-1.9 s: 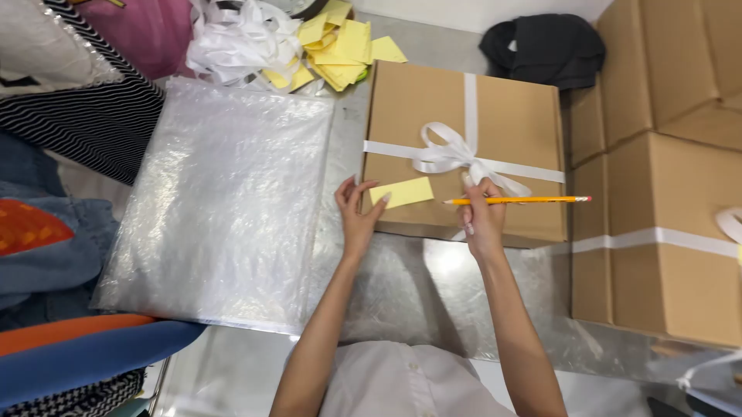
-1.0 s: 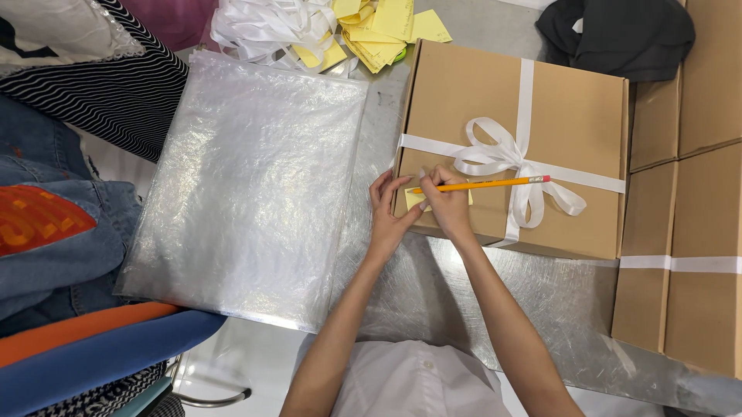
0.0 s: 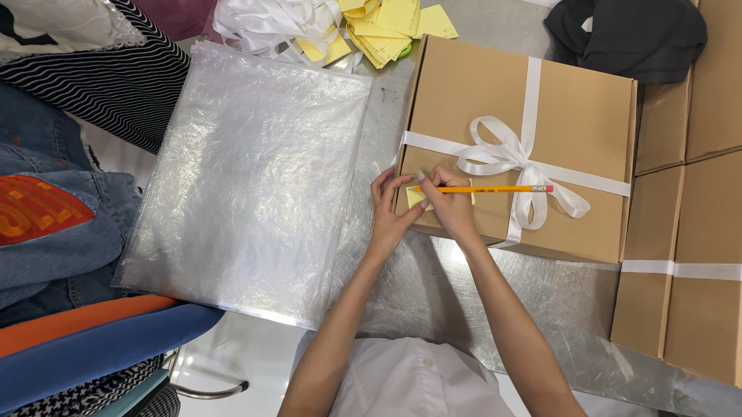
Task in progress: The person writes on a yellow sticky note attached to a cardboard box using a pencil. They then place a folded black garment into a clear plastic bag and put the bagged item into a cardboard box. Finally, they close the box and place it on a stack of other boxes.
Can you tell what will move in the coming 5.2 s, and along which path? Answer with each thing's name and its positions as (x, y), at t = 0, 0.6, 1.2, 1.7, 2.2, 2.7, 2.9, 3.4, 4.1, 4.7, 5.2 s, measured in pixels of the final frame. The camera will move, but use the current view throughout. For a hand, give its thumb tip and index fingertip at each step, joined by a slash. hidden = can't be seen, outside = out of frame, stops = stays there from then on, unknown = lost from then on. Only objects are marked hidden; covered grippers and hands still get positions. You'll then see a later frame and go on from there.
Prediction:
yellow pencil: (482, 189) (479, 189) (485, 191) (483, 191) (484, 192) (485, 192) (485, 191) (491, 192) (502, 193) (498, 187) (495, 186)
right hand: (419, 174)/(433, 194) (419, 176)/(428, 194) (423, 178)/(435, 195) (423, 180)/(434, 197) (427, 181)/(437, 197) (429, 181)/(439, 197) (429, 180)/(438, 196) stops

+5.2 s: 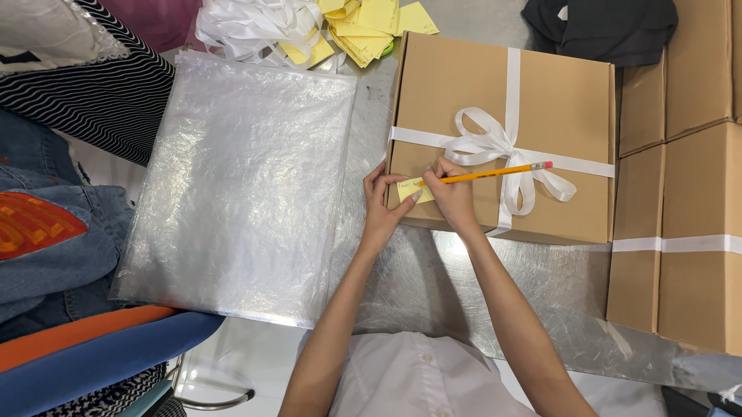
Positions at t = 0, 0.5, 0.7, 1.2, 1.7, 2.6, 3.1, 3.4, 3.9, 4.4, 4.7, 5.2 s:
yellow pencil: (486, 174) (487, 176) (488, 178) (489, 178) (499, 173) (501, 181) (503, 180) (515, 181) (472, 188) (470, 192) (475, 188) (476, 193)
right hand: (427, 172)/(438, 184) (430, 172)/(441, 184) (431, 172)/(441, 184) (433, 172)/(444, 185) (441, 170)/(451, 183) (445, 172)/(452, 185) (446, 172)/(453, 185) (457, 167)/(464, 179) (417, 180)/(424, 196) stops

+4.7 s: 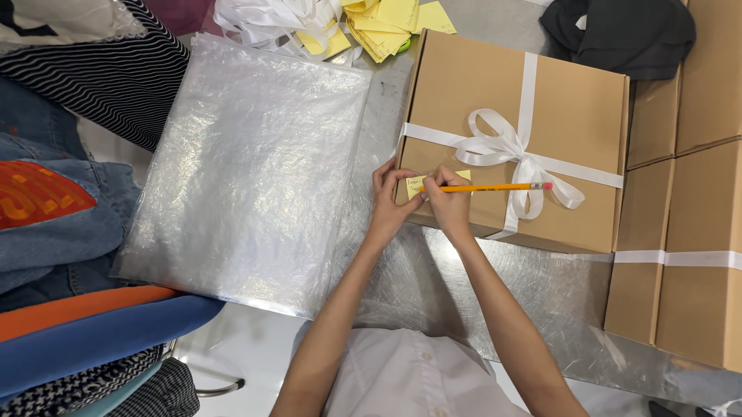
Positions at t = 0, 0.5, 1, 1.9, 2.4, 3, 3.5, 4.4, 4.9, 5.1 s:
yellow pencil: (483, 188) (484, 193) (485, 190) (491, 192) (494, 188) (499, 189) (499, 191) (507, 191) stops
right hand: (428, 178)/(437, 193) (429, 178)/(436, 194) (433, 179)/(441, 194) (438, 174)/(447, 192) (439, 174)/(448, 191) (443, 175)/(452, 191) (446, 176)/(454, 191) (450, 175)/(460, 192) stops

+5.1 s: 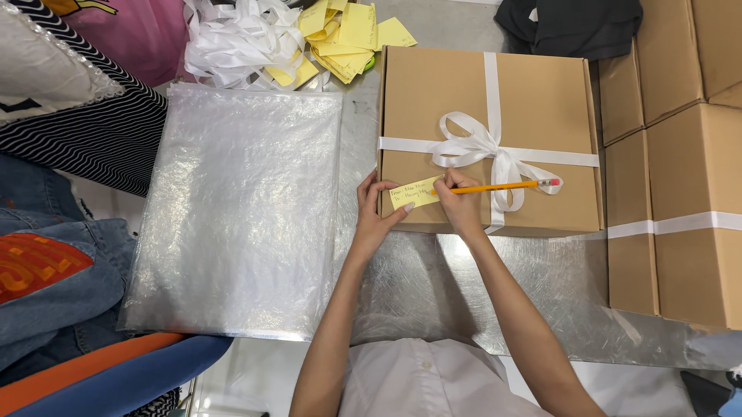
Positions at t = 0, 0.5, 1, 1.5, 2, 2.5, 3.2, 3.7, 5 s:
yellow pencil: (496, 186) (496, 189) (508, 182) (502, 186) (504, 185) (508, 186) (510, 185) (516, 205) (331, 104)
yellow paper note: (421, 192) (422, 194) (424, 193) (423, 193) (424, 193) (425, 193) (425, 191) (426, 193) (275, 163)
left hand: (414, 207)/(396, 186) (415, 209)/(396, 188) (416, 209)/(397, 188) (416, 208)/(398, 188) (415, 207)/(398, 188) (416, 207)/(398, 187) (416, 207)/(397, 187) (409, 204)/(395, 199) (254, 184)/(261, 184)
right hand: (439, 181)/(451, 195) (444, 179)/(452, 194) (449, 180)/(461, 191) (448, 178)/(458, 190) (451, 178)/(461, 192) (453, 176)/(461, 190) (459, 176)/(467, 189) (460, 163)/(462, 165) (363, 105)/(362, 106)

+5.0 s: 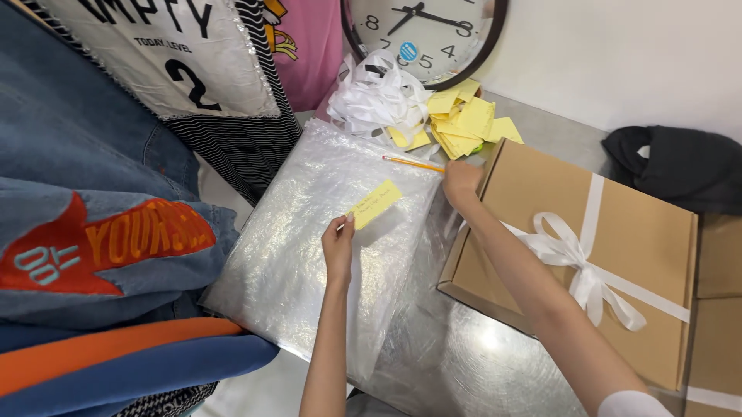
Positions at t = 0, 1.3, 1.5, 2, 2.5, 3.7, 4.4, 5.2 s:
yellow pencil: (424, 166) (419, 219) stops
yellow paper note: (374, 204) (673, 289) (657, 285) (633, 269) (622, 272) (617, 272) (611, 271) (607, 272)
left hand: (352, 216)/(355, 217) (565, 275)/(596, 259) (572, 270)/(589, 260) (577, 264)/(589, 255) (575, 263)/(586, 256) (548, 262)/(554, 259) (566, 281)/(566, 262) (564, 274)/(558, 253)
right hand: (455, 176)/(454, 176) (676, 292)/(679, 292) (661, 288)/(665, 286) (609, 263)/(617, 264) (598, 268)/(601, 268) (593, 265)/(601, 278) (598, 269)/(620, 271) (591, 264)/(607, 266)

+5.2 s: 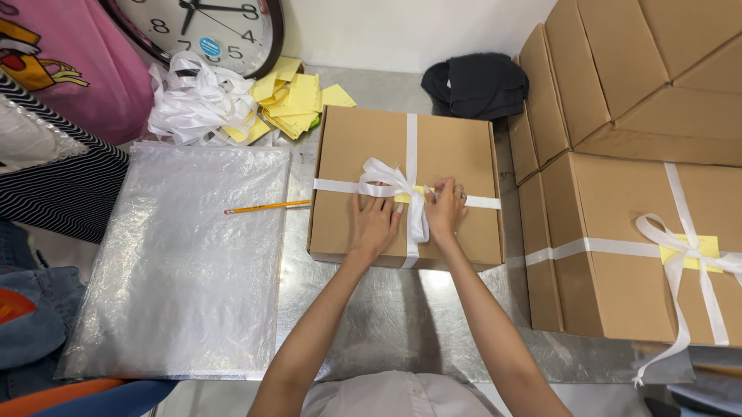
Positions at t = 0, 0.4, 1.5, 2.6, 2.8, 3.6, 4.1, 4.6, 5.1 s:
yellow pencil: (270, 206) (273, 207) (278, 150) (273, 145) stops
yellow paper note: (412, 195) (397, 194) (403, 194) outside stops
cardboard box with white ribbon bow: (407, 189) (407, 189) (407, 189) (447, 237) (518, 256) outside outside outside outside
left hand: (400, 208)/(395, 192) (299, 207)/(297, 195) (285, 146)/(288, 146) (344, 282)/(341, 266) (380, 301)/(378, 283) (712, 311)/(624, 267) (705, 271)/(608, 243) (689, 273)/(601, 240) (711, 340)/(698, 298)
right hand: (427, 191)/(438, 188) (398, 185)/(402, 181) (385, 197)/(386, 190) (571, 263)/(576, 237) (710, 323)/(711, 296) outside outside outside (688, 339)/(684, 300)

